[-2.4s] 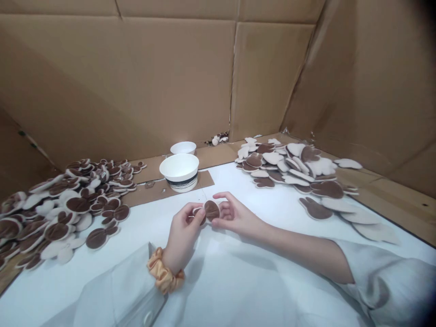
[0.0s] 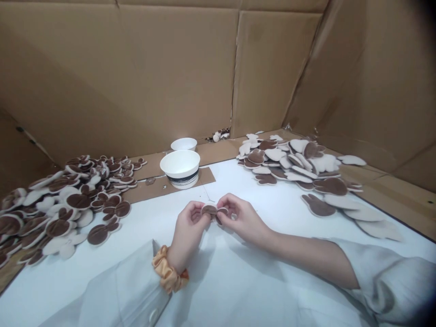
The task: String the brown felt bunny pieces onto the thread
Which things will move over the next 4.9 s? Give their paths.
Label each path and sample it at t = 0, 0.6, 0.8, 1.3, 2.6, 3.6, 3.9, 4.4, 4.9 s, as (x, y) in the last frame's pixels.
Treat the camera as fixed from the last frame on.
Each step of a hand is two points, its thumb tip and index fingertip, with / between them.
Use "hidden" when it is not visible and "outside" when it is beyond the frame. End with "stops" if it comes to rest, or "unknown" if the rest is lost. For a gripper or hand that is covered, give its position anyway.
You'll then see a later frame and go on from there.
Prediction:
left hand: (212, 214)/(208, 210) (214, 216)/(214, 214) (213, 215)/(215, 214) (211, 212)/(217, 211) (210, 210)/(209, 207) (207, 208)/(206, 205) (211, 213)/(209, 201) (211, 214)/(212, 211) (209, 214)/(212, 211)
right hand: (218, 215)/(219, 210) (216, 218)/(217, 212) (216, 216)/(217, 210) (214, 215)/(219, 208) (218, 213)/(218, 208) (219, 212)/(218, 201) (220, 210)/(221, 206) (217, 215)/(220, 212) (218, 217)/(221, 216)

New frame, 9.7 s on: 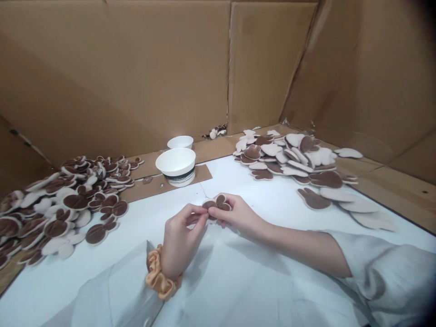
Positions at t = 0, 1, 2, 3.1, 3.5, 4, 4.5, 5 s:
brown felt bunny with white edging: (213, 207) (214, 217) (206, 211) (206, 219) (208, 219) (208, 217) (207, 205) (210, 206)
left hand: (206, 215)/(207, 213) (207, 210)/(206, 206) (204, 206)/(202, 209) (207, 208)/(206, 221) (209, 211)/(208, 218) (206, 207)/(206, 212) (204, 207)/(204, 201) (206, 208)/(206, 205)
right hand: (208, 211)/(219, 212) (210, 223)/(216, 226) (208, 223)/(211, 212) (209, 210)/(212, 212) (213, 212)/(213, 215) (213, 203)/(214, 210) (209, 208)/(210, 207) (217, 208)/(218, 206)

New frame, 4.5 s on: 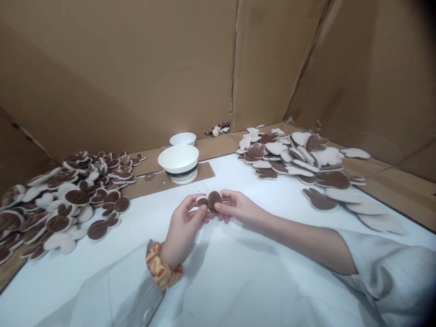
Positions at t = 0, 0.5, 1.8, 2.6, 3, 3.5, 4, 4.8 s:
brown felt bunny with white edging: (211, 203) (214, 204) (212, 211) (212, 214) (213, 217) (211, 214) (206, 205) (207, 218)
left hand: (208, 205)/(208, 199) (210, 206)/(210, 203) (209, 213)/(209, 214) (210, 217)/(209, 213) (207, 219)/(208, 218) (208, 215)/(206, 216) (201, 207)/(194, 193) (203, 209)/(202, 221)
right hand: (213, 206)/(214, 205) (221, 206)/(222, 204) (215, 213)/(213, 211) (215, 217)/(213, 213) (215, 219)/(213, 213) (214, 211)/(216, 213) (219, 206)/(211, 195) (214, 222)/(209, 213)

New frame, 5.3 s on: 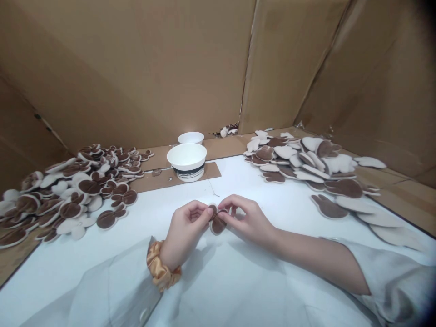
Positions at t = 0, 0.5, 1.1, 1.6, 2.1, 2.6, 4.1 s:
brown felt bunny with white edging: (216, 221) (217, 224) (216, 223) (217, 214) (211, 205) (216, 208) (67, 185)
left hand: (215, 208)/(213, 215) (215, 209)/(212, 218) (215, 211)/(212, 203) (210, 209)/(207, 211) (202, 202)/(198, 205) (210, 209)/(206, 198) (84, 179)/(76, 176)
right hand: (221, 214)/(218, 212) (227, 213)/(225, 217) (221, 219)/(219, 224) (221, 227)/(218, 232) (221, 219)/(225, 216) (219, 221)/(214, 195) (221, 208)/(219, 213)

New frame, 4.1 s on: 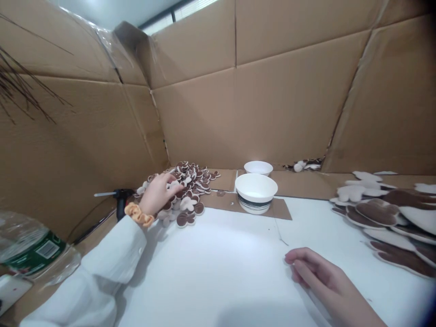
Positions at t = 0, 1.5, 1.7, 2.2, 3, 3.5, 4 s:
brown felt bunny with white edging: (172, 186) (164, 176) (160, 167) hidden hidden hidden hidden
brown felt bunny piece: (402, 260) (402, 260) (402, 260) (402, 260) (402, 260) (404, 252) (392, 260)
left hand: (181, 184)/(176, 181) (162, 170)/(162, 174) (159, 159)/(160, 162) (158, 168)/(158, 170) (222, 202)/(226, 199) (242, 248)/(247, 242) (245, 255)/(250, 249)
right hand: (293, 261)/(287, 264) (290, 264)/(287, 271) (290, 265)/(288, 271) (290, 263)/(286, 271) (321, 257)/(310, 258) (410, 264)/(401, 247) (396, 267)/(382, 260)

